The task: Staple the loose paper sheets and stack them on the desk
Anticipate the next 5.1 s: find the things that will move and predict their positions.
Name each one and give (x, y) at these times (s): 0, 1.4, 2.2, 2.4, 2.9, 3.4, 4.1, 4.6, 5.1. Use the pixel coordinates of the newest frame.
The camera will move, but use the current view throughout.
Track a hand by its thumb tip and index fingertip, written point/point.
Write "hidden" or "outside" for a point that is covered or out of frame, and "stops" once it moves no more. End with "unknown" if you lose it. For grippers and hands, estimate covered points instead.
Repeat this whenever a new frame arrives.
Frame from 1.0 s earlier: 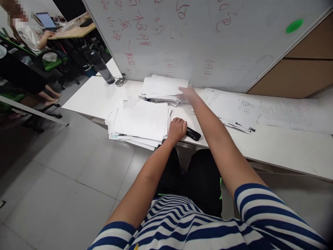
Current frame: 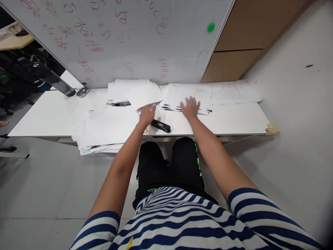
set of white paper sheets: (145, 96) hidden (131, 91) stops
right hand: (182, 102)/(185, 99) (183, 101)/(186, 99) (187, 102)/(185, 102) (186, 103)/(185, 101) (181, 104)/(178, 104) (181, 103)/(183, 99) (188, 97)/(194, 97) stops

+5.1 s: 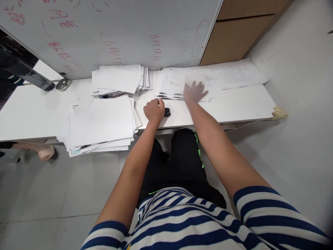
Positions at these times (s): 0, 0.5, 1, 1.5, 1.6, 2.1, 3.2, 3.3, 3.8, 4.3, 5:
set of white sheets with light print: (189, 81) (194, 82) (199, 68) (186, 101) (192, 98) (203, 105) (203, 136) (203, 134) (189, 129) (179, 132) (178, 134)
left hand: (159, 99)/(160, 106) (159, 99)/(160, 106) (163, 97)/(159, 95) (172, 103)/(168, 107) (178, 104)/(173, 104) (189, 110)/(187, 111) (161, 114)/(156, 106) (159, 114)/(156, 109) (160, 116)/(157, 110) unknown
right hand: (188, 82)/(193, 81) (191, 84)/(194, 81) (207, 79)/(198, 89) (209, 107)/(199, 102) (209, 109)/(205, 104) (202, 117)/(201, 117) (215, 149)/(213, 144) (217, 147)/(216, 143) (205, 138)/(203, 134) (198, 137)/(194, 135) (192, 143)/(190, 145)

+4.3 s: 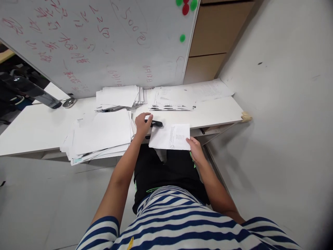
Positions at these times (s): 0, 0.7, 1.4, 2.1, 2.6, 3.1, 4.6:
set of white sheets with light print: (170, 135) (170, 136) (195, 129) (119, 91) (117, 95) stops
right hand: (186, 138)/(183, 138) (182, 144)/(181, 147) (214, 137)/(210, 140) (137, 94)/(139, 100) (129, 105)/(131, 98) (129, 102)/(129, 97) (131, 102)/(134, 95)

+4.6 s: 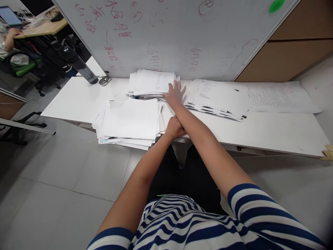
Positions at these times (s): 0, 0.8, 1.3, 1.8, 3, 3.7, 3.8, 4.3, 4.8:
black stapler: hidden (189, 125) (191, 125) (187, 119) (196, 135) stops
set of white paper sheets: (217, 97) (219, 94) (218, 95) (237, 102) (216, 151) (219, 148) (225, 139) (217, 112) (205, 107)
left hand: (189, 127)/(187, 122) (194, 128)/(185, 121) (193, 128)/(185, 121) (189, 117)/(180, 107) (200, 151)/(198, 137) (202, 143)/(200, 141) (207, 138)/(205, 131) (208, 119)/(201, 109) (199, 113)/(192, 106)
right hand: (164, 92)/(169, 84) (213, 103)/(226, 97) (222, 100)/(225, 97) (245, 121)/(230, 115) (235, 165)/(220, 152) (222, 156)/(227, 144) (229, 147)/(233, 136) (222, 122)/(223, 117) (222, 118)/(222, 113)

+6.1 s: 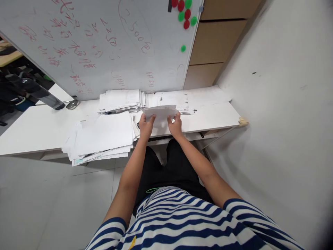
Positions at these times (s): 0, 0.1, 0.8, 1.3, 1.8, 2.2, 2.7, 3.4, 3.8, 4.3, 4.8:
black stapler: (140, 124) (140, 124) (140, 124) (140, 124) (140, 124) (147, 122) (152, 125) (153, 128) stops
set of white paper sheets: (160, 119) (159, 118) (158, 117) (156, 118) (163, 126) (186, 142) (182, 139) (171, 138) (173, 135) (172, 137) (187, 131)
left hand: (154, 115)/(151, 115) (155, 115)/(151, 114) (152, 116)/(149, 118) (154, 120)/(151, 119) (165, 130)/(162, 130) (154, 121)/(149, 117) (155, 127)/(150, 126) (157, 130)/(155, 128) (163, 116)/(159, 122) (159, 113)/(158, 121) (160, 129)/(156, 126)
right hand: (168, 115)/(171, 111) (168, 115)/(170, 110) (169, 116)/(171, 115) (163, 120)/(164, 118) (178, 136)/(176, 133) (192, 151)/(191, 149) (191, 148)/(189, 147) (182, 144)/(180, 143) (186, 140)/(183, 139) (184, 142)/(183, 143) (202, 132)/(201, 131)

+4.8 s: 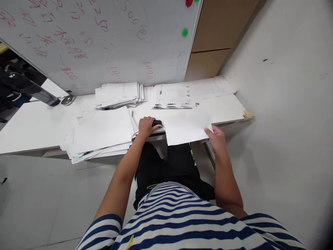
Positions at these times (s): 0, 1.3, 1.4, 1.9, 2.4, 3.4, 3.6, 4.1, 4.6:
set of white paper sheets: (188, 128) (117, 92) stops
set of white sheets with dense print: (174, 94) (174, 94) (173, 95) (174, 96) (176, 95) (175, 104) (176, 122) (179, 125) (181, 122)
left hand: (160, 125)/(155, 122) (161, 123)/(154, 120) (161, 123)/(154, 119) (161, 123)/(154, 120) (161, 122)/(154, 120) (160, 119)/(152, 113) (156, 113)/(161, 110) (168, 126)/(165, 126) (161, 124)/(164, 128)
right hand: (204, 128)/(202, 126) (162, 99)/(166, 92) (167, 100)/(170, 94) (167, 100)/(170, 96) (167, 97)/(171, 95) (189, 103)/(193, 95) (192, 116)/(192, 108) (190, 129)/(187, 126) (194, 128)/(190, 131)

